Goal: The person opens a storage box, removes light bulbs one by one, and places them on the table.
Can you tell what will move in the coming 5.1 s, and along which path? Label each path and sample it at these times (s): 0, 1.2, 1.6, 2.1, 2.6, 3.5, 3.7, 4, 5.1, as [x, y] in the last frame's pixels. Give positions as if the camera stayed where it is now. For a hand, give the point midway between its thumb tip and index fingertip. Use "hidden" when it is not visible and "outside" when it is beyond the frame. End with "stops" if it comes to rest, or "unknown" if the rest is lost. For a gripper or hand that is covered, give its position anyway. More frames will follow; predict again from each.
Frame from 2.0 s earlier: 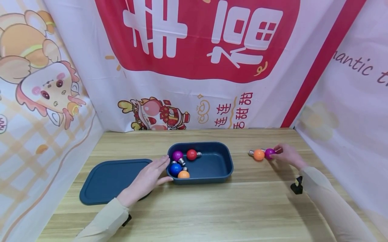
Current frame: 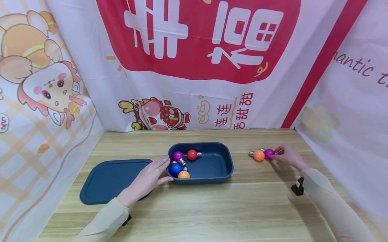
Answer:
right hand: [269, 155] [271, 152] [268, 151] [266, 152] [265, 151] [267, 148] [267, 146] [263, 143] [228, 143]

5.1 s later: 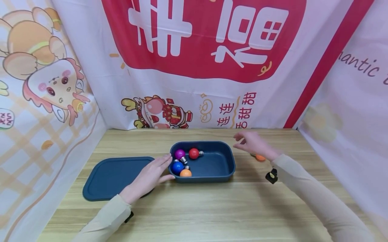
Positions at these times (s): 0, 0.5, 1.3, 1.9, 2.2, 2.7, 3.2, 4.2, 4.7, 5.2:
red light bulb: [195, 153] [195, 153] [195, 153] [194, 154] [194, 153] [194, 156] [196, 159] [211, 150] [224, 142] [244, 137]
right hand: [230, 142] [216, 146] [200, 150] [193, 152] [192, 152] [192, 154] [193, 157] [207, 149] [220, 141] [239, 136]

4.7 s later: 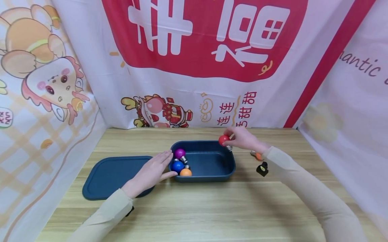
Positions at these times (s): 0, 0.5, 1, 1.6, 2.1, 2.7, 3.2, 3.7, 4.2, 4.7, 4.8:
red light bulb: [224, 141] [244, 136] [264, 137] [277, 140] [282, 147] [281, 153] stops
right hand: [220, 140] [239, 136] [259, 137] [273, 139] [278, 146] [278, 152] [278, 153] [278, 152] [279, 151] [278, 146] [276, 145]

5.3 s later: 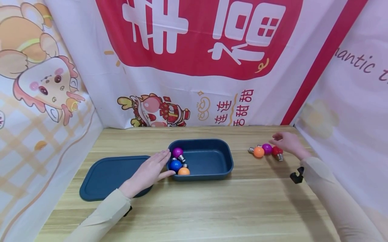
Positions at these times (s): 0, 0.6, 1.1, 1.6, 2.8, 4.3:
right hand: [267, 140] [253, 138] [239, 140] [228, 145] [196, 163] [180, 168]

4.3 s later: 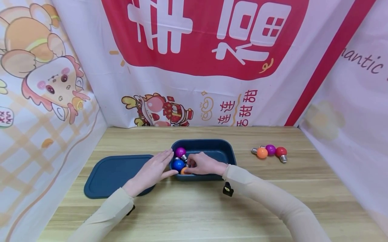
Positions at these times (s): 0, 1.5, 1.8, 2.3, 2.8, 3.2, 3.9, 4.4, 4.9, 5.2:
orange light bulb: [185, 171] [194, 168] [199, 166] [208, 160] [222, 153] [237, 153] [258, 162] [267, 166] [273, 166] [272, 165]
right hand: [183, 168] [190, 167] [195, 164] [205, 159] [218, 153] [233, 152] [253, 160] [263, 164] [269, 165] [269, 164]

